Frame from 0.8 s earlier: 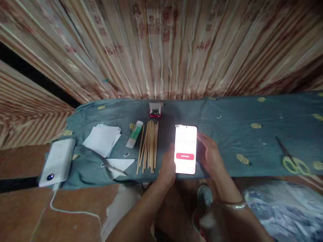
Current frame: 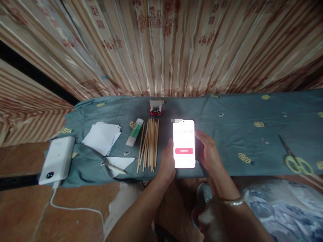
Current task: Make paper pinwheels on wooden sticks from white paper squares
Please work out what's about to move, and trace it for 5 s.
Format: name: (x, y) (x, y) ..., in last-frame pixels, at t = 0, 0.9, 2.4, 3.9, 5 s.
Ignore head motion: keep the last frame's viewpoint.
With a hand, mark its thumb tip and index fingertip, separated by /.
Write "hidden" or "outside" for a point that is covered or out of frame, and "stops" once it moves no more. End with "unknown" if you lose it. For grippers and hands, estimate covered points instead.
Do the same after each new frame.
smartphone: (184, 145) (182, 150) (181, 151) (180, 149) (177, 146)
right hand: (194, 133)/(193, 134) (189, 151)/(189, 144) (190, 153)/(187, 145) (187, 157)/(184, 143) (171, 168)/(193, 143)

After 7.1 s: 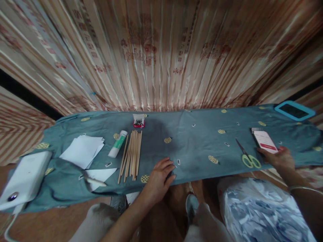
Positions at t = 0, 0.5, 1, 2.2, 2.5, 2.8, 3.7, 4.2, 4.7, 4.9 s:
white paper square: hidden hidden hidden (79, 151) (62, 147) (128, 160) (150, 171) (150, 166) (149, 161) (153, 167)
left hand: (174, 176)/(176, 168) (174, 179)/(176, 170) (172, 173)/(172, 163) (82, 158)/(91, 152) (49, 154)/(59, 151) (108, 159)/(113, 158) (140, 165)/(142, 164) (136, 162)/(136, 172) (134, 160)/(137, 167) (138, 163)/(141, 170)

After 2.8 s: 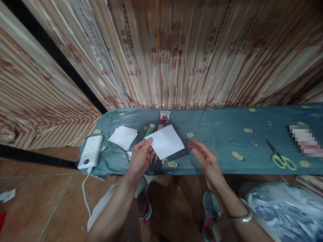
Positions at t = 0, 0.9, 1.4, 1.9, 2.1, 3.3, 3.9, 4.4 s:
white paper square: (166, 142) (180, 153) (181, 149) (180, 145) (184, 150) (189, 144) (192, 149) (195, 150)
left hand: (154, 138)/(153, 140) (173, 147)/(173, 149) (171, 144)/(169, 153) (169, 143)/(169, 150) (173, 145)/(173, 152) (123, 134)/(115, 128) (176, 156)/(184, 149) (190, 156)/(191, 155)
right hand: (194, 150)/(190, 142) (190, 153)/(194, 160) (198, 148)/(196, 147) (217, 170)/(214, 181) (201, 150)/(202, 149) (197, 145)/(196, 147) (198, 147)/(197, 145) (203, 158)/(200, 153)

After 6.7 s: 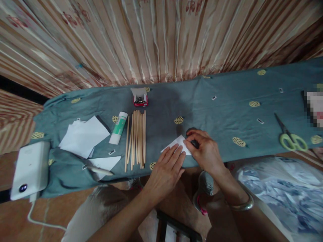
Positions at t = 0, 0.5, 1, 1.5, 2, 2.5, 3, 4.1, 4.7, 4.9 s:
white paper square: (179, 146) (180, 145) (181, 149) (181, 148) (180, 149) (193, 137) (183, 151) (174, 150) (183, 151) (183, 155)
left hand: (183, 168)/(186, 154) (182, 168)/(186, 154) (170, 169)/(173, 156) (170, 168)/(172, 157) (169, 169)/(172, 157) (173, 164)/(174, 148) (178, 159)/(186, 152) (169, 159)/(170, 161) (176, 165)/(182, 159) (175, 164)/(182, 161)
right hand: (186, 140)/(186, 142) (187, 149)/(189, 136) (201, 157)/(200, 142) (201, 150)/(197, 142) (192, 149)/(191, 150) (206, 148)/(203, 147) (194, 158)/(184, 152) (185, 150)/(185, 154) (191, 158)/(182, 156) (193, 162)/(182, 159)

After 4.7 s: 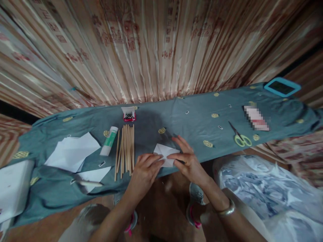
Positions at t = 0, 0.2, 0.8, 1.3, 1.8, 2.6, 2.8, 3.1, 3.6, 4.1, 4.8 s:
left hand: (161, 167)/(165, 161) (161, 168)/(166, 165) (159, 162)/(162, 166) (157, 159)/(157, 150) (164, 166)/(169, 155) (164, 167)/(166, 155) (166, 169)/(166, 156) (167, 171)/(166, 156) (159, 175)/(161, 159) (149, 186)/(150, 170) (158, 183)/(157, 165)
right hand: (173, 161)/(166, 159) (175, 164)/(167, 163) (172, 157)/(171, 161) (168, 152)/(170, 156) (169, 151)/(171, 155) (168, 150)/(171, 155) (168, 151)/(171, 154) (168, 157)/(171, 153) (175, 156)/(176, 153) (180, 156)/(176, 154) (175, 157)/(175, 155)

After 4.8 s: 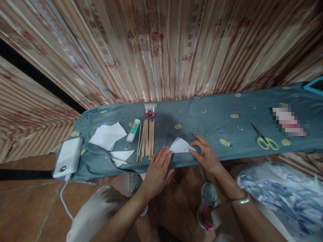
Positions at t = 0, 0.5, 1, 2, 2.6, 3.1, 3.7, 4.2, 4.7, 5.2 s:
white paper square: (180, 147) (176, 152) (175, 158) (174, 145) (170, 140) (155, 131) (140, 130) (151, 133) (154, 133) (155, 134)
green-handled scissors: (263, 139) (263, 139) (263, 139) (261, 137) (250, 141) (206, 143) (171, 171) (171, 164) stops
left hand: (172, 169)/(173, 152) (172, 151)/(172, 152) (170, 155)/(168, 159) (170, 150)/(170, 151) (165, 145)/(164, 142) (149, 134)/(148, 132) (135, 134)/(136, 133) (144, 136)/(144, 137) (147, 137)/(147, 136) (148, 137)/(148, 139)
right hand: (190, 149)/(190, 148) (187, 151)/(186, 151) (186, 152)/(188, 151) (262, 138)/(268, 131) (246, 145)/(252, 146) (209, 150)/(206, 143) (173, 186)/(160, 170) (170, 178)/(161, 164) stops

